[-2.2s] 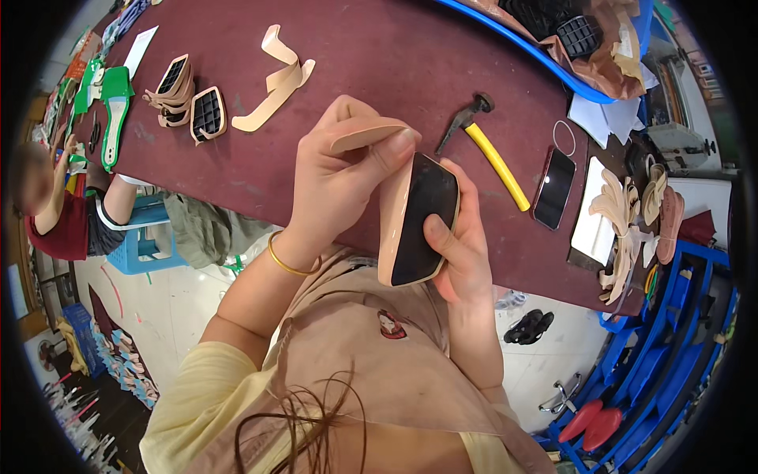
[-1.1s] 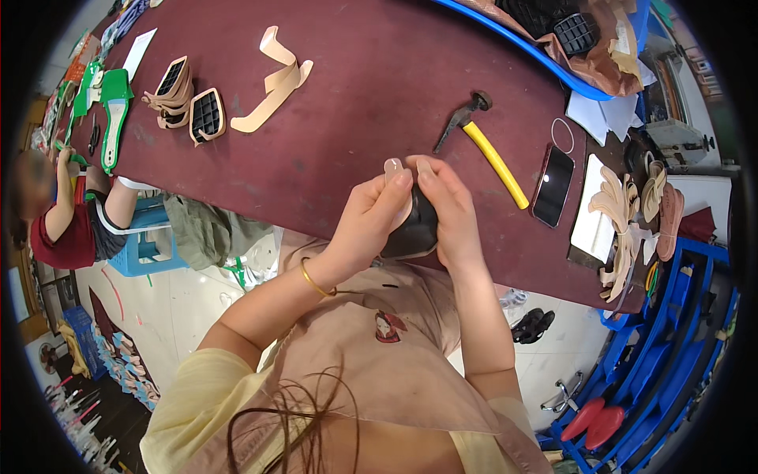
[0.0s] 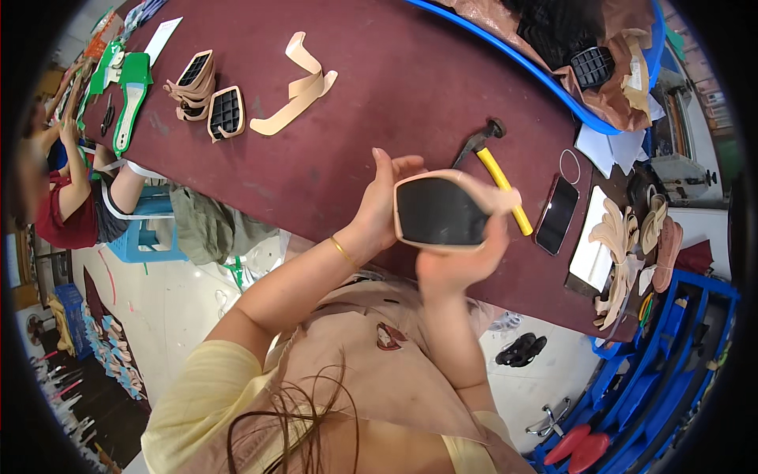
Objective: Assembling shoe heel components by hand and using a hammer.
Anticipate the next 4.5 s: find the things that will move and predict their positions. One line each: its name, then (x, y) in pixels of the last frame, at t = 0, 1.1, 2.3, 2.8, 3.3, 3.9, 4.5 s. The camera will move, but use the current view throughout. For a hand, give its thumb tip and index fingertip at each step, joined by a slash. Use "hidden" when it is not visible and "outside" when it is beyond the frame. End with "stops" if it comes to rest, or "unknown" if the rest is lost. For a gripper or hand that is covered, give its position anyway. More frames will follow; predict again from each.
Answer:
black heel block with beige trim: (442, 212) (386, 205) (389, 200) (448, 182) (445, 180) (405, 206) (406, 233)
left hand: (377, 145)/(423, 161) (349, 127)/(412, 158) (356, 129)/(400, 157) (406, 183)/(418, 208) (426, 230)/(425, 246) (391, 166)/(404, 155) (410, 192)/(418, 185)
right hand: (485, 215)/(485, 197) (406, 247)/(400, 224) (396, 224)/(406, 211) (450, 205)/(452, 205) (457, 196)/(452, 188) (431, 204)/(409, 203) (439, 188)/(440, 197)

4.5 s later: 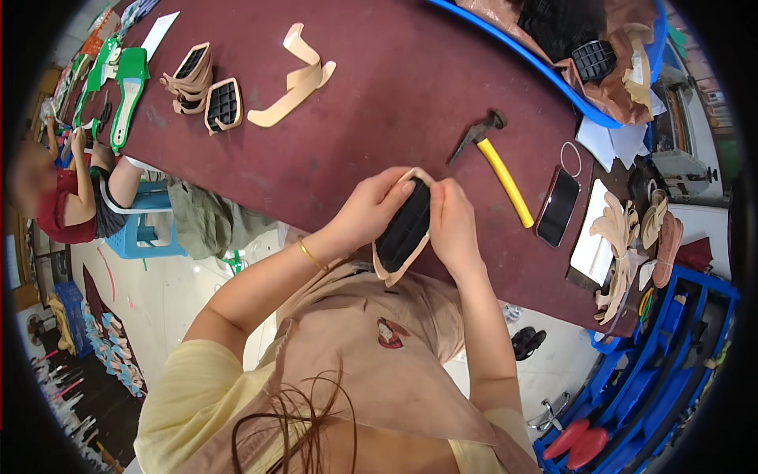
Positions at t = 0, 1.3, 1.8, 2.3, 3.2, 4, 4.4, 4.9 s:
black heel block with beige trim: (404, 225) (396, 187) (388, 185) (387, 188) (401, 162) (219, 97) stops
yellow-handled hammer: (495, 161) (444, 188) (445, 208) (430, 140) (488, 131) stops
beige leather strip: (293, 100) (293, 100) (293, 100) (293, 100) (293, 100) (309, 83) (341, 81) (498, 189)
beige leather strip: (304, 51) (304, 51) (304, 51) (304, 51) (304, 51) (304, 51) (317, 56) (335, 63)
left hand: (408, 183)/(415, 176) (371, 224)/(376, 215) (370, 222)/(372, 217) (383, 220)/(384, 214) (408, 171)/(405, 176) (298, 88)/(279, 83) (347, 70)/(344, 78) (317, 58)/(316, 34)
right hand: (437, 179)/(438, 189) (460, 204)/(458, 175) (453, 239)/(451, 210) (437, 167)/(433, 141) (419, 150)/(414, 167) (439, 184)/(444, 172) (436, 181)/(438, 173) (511, 179)/(486, 164)

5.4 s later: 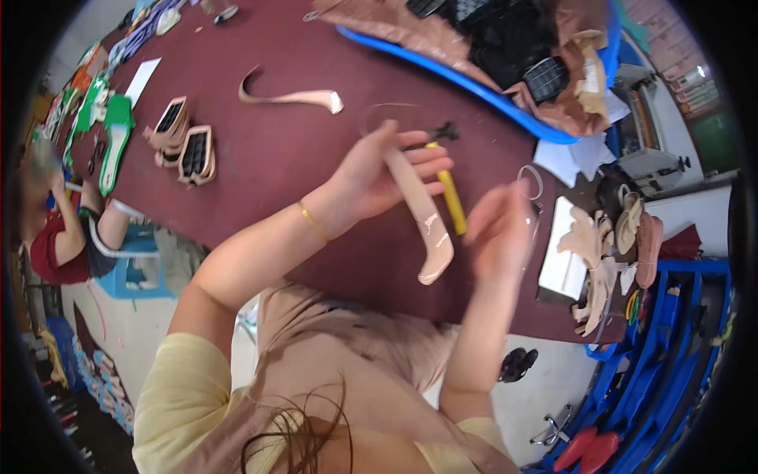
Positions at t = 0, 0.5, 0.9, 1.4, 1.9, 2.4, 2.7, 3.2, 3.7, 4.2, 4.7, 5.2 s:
beige leather strip: (415, 196) (511, 180) (483, 180) (484, 162) (473, 214) (439, 191) (331, 237) (369, 275) (374, 271) (374, 294) (390, 315) (393, 341)
black plastic heel block: hidden hidden hidden (425, 167) (435, 246) (379, 273) (424, 279) (399, 232) (393, 230) (391, 249) (391, 267) (398, 287)
left hand: (395, 125)/(424, 139) (475, 136)/(472, 137) (518, 26)/(514, 9) (406, 110)/(402, 99) (394, 226)/(380, 217) (377, 247)/(405, 255) (387, 263)/(413, 247) (384, 219)/(398, 214) (378, 223)/(393, 216) (374, 246)/(399, 229) (377, 267)/(401, 242) (380, 293)/(405, 248)
right hand: (507, 183)/(473, 195) (520, 186)/(512, 167) (501, 173)/(488, 165) (500, 161)/(487, 143) (483, 218)/(472, 195) (487, 200)/(475, 178) (286, 256)/(298, 229) (402, 279)/(415, 274) (404, 269)/(417, 266) (414, 277)/(426, 268) (432, 269)/(440, 262) (464, 254)/(466, 245)

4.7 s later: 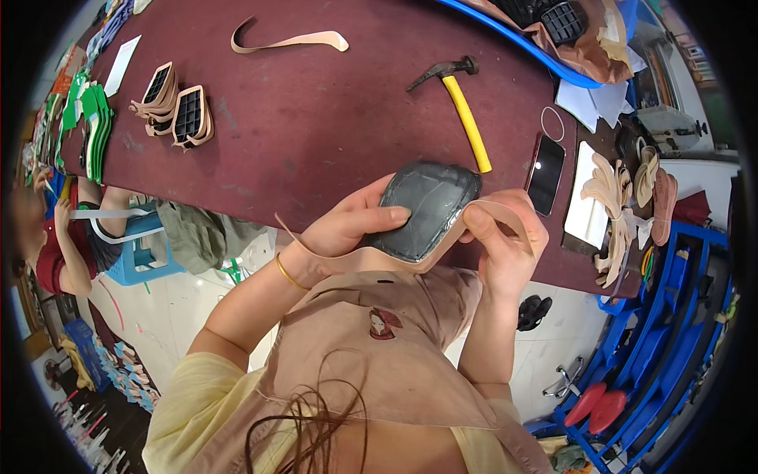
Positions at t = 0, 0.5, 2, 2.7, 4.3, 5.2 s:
beige leather strip: (424, 265) (427, 294) (402, 218) (402, 225) (470, 208) (359, 105)
black plastic heel block: (423, 211) (433, 233) (450, 200) (437, 226) (437, 218) (368, 170)
left hand: (409, 211)/(431, 182) (416, 241)/(435, 188) (377, 128)/(394, 122) (421, 176)/(427, 169) (402, 123)/(448, 145) (296, 100)/(401, 120)
right hand: (470, 212)/(478, 204) (503, 194)/(503, 185) (465, 189)/(470, 148) (440, 232)/(451, 155) (447, 211)/(474, 189) (424, 211)/(425, 192)

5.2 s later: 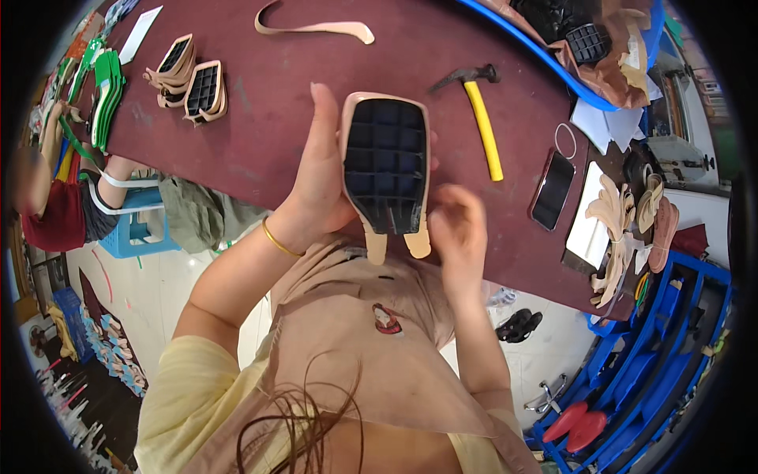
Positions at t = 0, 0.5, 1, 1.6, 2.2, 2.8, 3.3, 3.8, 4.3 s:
beige leather strip: (385, 97) (405, 104) (330, 163) (456, 123) (458, 100) (436, 136) (431, 152) (415, 234) (415, 147)
black plastic heel block: (386, 164) (404, 165) (361, 170) (440, 155) (459, 156) (419, 188) (417, 209) (406, 217) (398, 175)
left hand: (321, 84)/(424, 117) (328, 83)/(432, 122) (340, 113)/(374, 145) (422, 177)/(428, 195) (434, 224)/(438, 231) (404, 148)/(414, 131) (419, 165)/(428, 157) (423, 166)/(423, 167) (364, 203)/(376, 198)
right hand: (435, 211)/(438, 193) (419, 223)/(400, 241) (380, 213)/(393, 193) (447, 186)/(451, 186) (463, 179)/(458, 167) (455, 181)/(425, 174) (457, 173)/(445, 178) (431, 169)/(435, 170) (477, 149)/(487, 121)

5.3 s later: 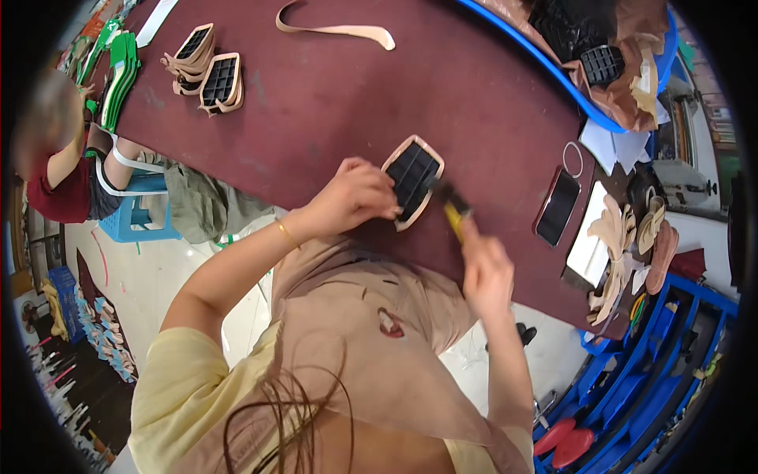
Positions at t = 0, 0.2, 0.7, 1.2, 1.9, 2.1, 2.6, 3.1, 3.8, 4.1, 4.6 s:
yellow-handled hammer: (454, 213) (495, 145) stops
beige leather strip: (431, 149) (426, 177) hidden hidden hidden hidden hidden hidden hidden hidden hidden
beige leather strip: (334, 30) (334, 30) (334, 30) (351, 26) (529, 174) (516, 170) (511, 166) (590, 151) (427, 239) (435, 237) (410, 227)
black plastic heel block: (411, 178) (411, 172) (231, 22) (225, 63) stops
black plastic heel block: hidden hidden hidden hidden hidden hidden outside (421, 117) (472, 175) (467, 177) (463, 159)
left hand: (390, 217)/(393, 208) (408, 187)/(411, 185) (214, 51)/(223, 48) (319, 21)/(323, 13) (554, 39)/(544, 35) (556, 7)/(546, 2) outside (387, 80)/(454, 109) (459, 175)/(472, 162) (458, 180)/(466, 169) (459, 171)/(464, 153)
right hand: (476, 248)/(471, 220) (459, 194)/(466, 172) (482, 181)/(480, 164) (447, 188)/(442, 179) (559, 159)/(541, 154) (542, 155)/(525, 151) (537, 154)/(519, 148) (622, 154)/(613, 132) (441, 236)/(474, 222) (456, 234)/(480, 228) (409, 229)/(419, 226)

